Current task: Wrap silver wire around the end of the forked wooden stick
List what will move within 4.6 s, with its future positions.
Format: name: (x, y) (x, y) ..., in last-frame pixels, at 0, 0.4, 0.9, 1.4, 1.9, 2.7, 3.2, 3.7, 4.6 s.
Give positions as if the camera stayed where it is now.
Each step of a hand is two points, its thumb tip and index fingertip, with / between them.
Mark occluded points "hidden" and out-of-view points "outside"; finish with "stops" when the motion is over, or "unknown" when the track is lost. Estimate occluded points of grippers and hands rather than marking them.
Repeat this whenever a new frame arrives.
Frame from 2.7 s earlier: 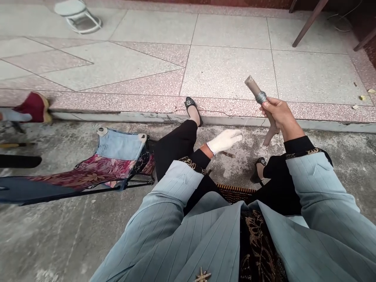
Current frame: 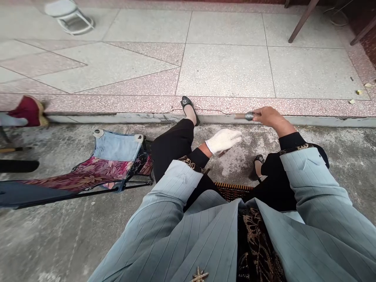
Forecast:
forked wooden stick: (257, 118) (251, 139) (253, 114) (254, 137) (260, 105) (249, 138) (254, 113) (249, 134) (251, 139)
silver wire: (249, 117) (243, 144) (246, 105) (247, 140) (255, 95) (241, 142) (246, 110) (241, 137) (244, 142)
short reddish-brown stick: (223, 153) (217, 151) (221, 153) (221, 151) (225, 148) (217, 145) (221, 148) (215, 147) hidden
left hand: (240, 138)/(239, 140) (232, 127)/(232, 129) (241, 136)/(239, 141) (237, 136)/(237, 139) (240, 133)/(239, 138) (233, 128)/(232, 131) (241, 136)/(238, 140) (234, 130)/(233, 134) (233, 130)/(233, 133)
right hand: (253, 120)/(251, 116) (250, 145)/(242, 143) (246, 112)/(243, 109) (253, 141)/(249, 142) (254, 102)/(257, 106) (248, 145)/(249, 145) (250, 115)/(250, 111) (249, 141)/(243, 139) (250, 145)/(248, 143)

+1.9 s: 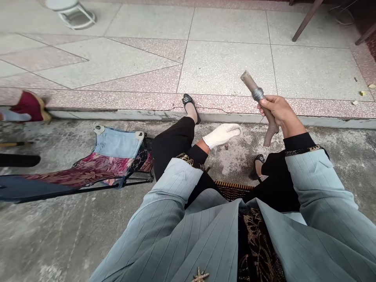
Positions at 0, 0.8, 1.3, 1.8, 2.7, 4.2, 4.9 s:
forked wooden stick: (263, 104) (251, 138) (256, 112) (251, 133) (252, 138) (258, 107) (250, 134)
silver wire: (258, 94) (243, 142) (248, 109) (243, 136) (245, 141) (251, 98) (242, 136)
short reddish-brown stick: (226, 146) (219, 144) (223, 146) (216, 146) hidden (225, 144) (221, 146)
left hand: (242, 132)/(241, 137) (234, 126)/(233, 130) (243, 135)/(240, 139) (236, 129)/(235, 132) (235, 129)/(234, 132) (239, 128)/(236, 132) (235, 130)/(234, 133)
right hand: (257, 101)/(259, 105) (250, 144)/(251, 144) (253, 115)/(252, 111) (251, 140)/(245, 138) (251, 145)/(250, 143) (251, 106)/(251, 106) (250, 139)/(244, 137)

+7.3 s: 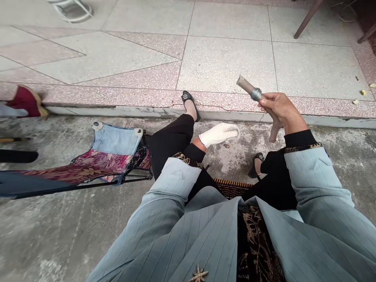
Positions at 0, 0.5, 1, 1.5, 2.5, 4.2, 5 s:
forked wooden stick: (263, 103) (253, 130) (264, 99) (255, 124) (256, 117) (257, 114) (255, 131)
silver wire: (256, 94) (246, 132) (259, 89) (249, 126) (249, 116) (250, 111) (250, 133)
left hand: (240, 134)/(238, 138) (235, 129)/(233, 132) (239, 127)/(236, 132) (237, 134)/(235, 136) (241, 136)/(237, 140) unknown
right hand: (257, 102)/(256, 102) (247, 136)/(246, 133) (259, 98)/(258, 99) (251, 130)/(249, 128) (255, 119)/(253, 118) (255, 119)/(252, 118) (256, 135)/(256, 135)

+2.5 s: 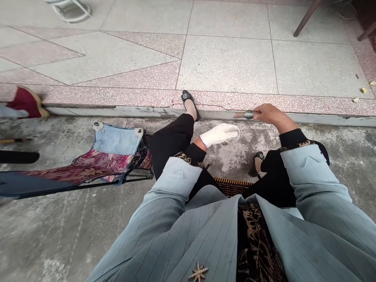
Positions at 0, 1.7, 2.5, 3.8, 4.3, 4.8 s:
forked wooden stick: (256, 116) (257, 113) (255, 130) (256, 135) (258, 100) (255, 137)
silver wire: (248, 114) (250, 109) (249, 132) (249, 138) (252, 91) (250, 140)
right hand: (255, 118)/(252, 117) (255, 118)/(251, 117) (256, 133)/(256, 134) (257, 140)/(254, 139) (252, 102)/(251, 102) (254, 142)/(253, 140)

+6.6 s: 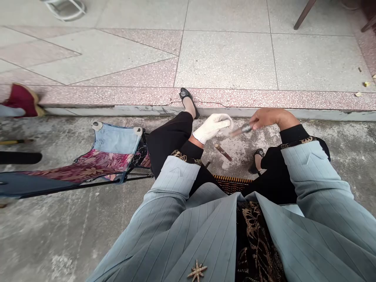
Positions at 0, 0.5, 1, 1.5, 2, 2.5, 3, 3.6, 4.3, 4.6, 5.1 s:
forked wooden stick: (253, 125) (258, 98) (254, 131) (260, 95) (254, 132) (253, 106) (252, 137) (254, 110) (259, 99) (254, 122) (257, 99)
silver wire: (246, 128) (251, 89) (247, 135) (254, 86) (248, 136) (245, 103) (245, 142) (245, 108) (252, 91) (248, 125) (249, 91)
short reddish-brown stick: (223, 153) (227, 139) (225, 160) (225, 153) (226, 146) (227, 147) (223, 142) (223, 142) (221, 140) (224, 139) (220, 139)
left hand: (234, 123)/(232, 127) (240, 127)/(238, 133) (235, 123)/(233, 129) (239, 129)/(237, 135) (233, 119)/(231, 124) (238, 129)/(236, 134) (236, 129)/(234, 132) (237, 129)/(236, 134) (239, 129)/(237, 135) (234, 126)/(233, 130) (236, 124)/(234, 129)
right hand: (254, 130)/(251, 130) (250, 97)/(253, 98) (253, 135)/(251, 134) (251, 95)/(253, 96) (255, 137)/(252, 137) (250, 112)/(246, 110) (254, 141)/(250, 141) (250, 112)/(250, 112) (252, 100)/(252, 98) (253, 128)/(252, 127) (251, 100)/(248, 100)

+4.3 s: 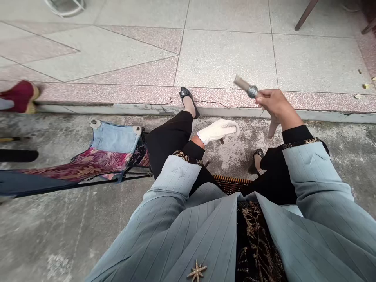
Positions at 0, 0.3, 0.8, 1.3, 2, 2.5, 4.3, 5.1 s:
forked wooden stick: (260, 99) (255, 123) (258, 99) (253, 134) (252, 102) (258, 93) (256, 97) (253, 110)
silver wire: (253, 92) (248, 125) (250, 91) (246, 138) (246, 93) (254, 82) (249, 88) (247, 106)
short reddish-brown stick: (222, 140) (224, 139) (220, 139) (224, 144) (218, 145) (235, 131) (224, 139) (226, 139)
left hand: (239, 129)/(237, 135) (235, 127)/(233, 130) (236, 124)/(234, 129) (237, 128)/(234, 132) (234, 120)/(236, 125) (234, 130)/(235, 134) (241, 128)/(238, 135) (236, 132)/(236, 133)
right hand: (253, 100)/(253, 98) (254, 128)/(252, 128) (252, 101)/(249, 100) (253, 137)/(250, 135) (251, 103)/(248, 103) (255, 90)/(256, 95) (248, 96)/(250, 97) (255, 114)/(247, 113)

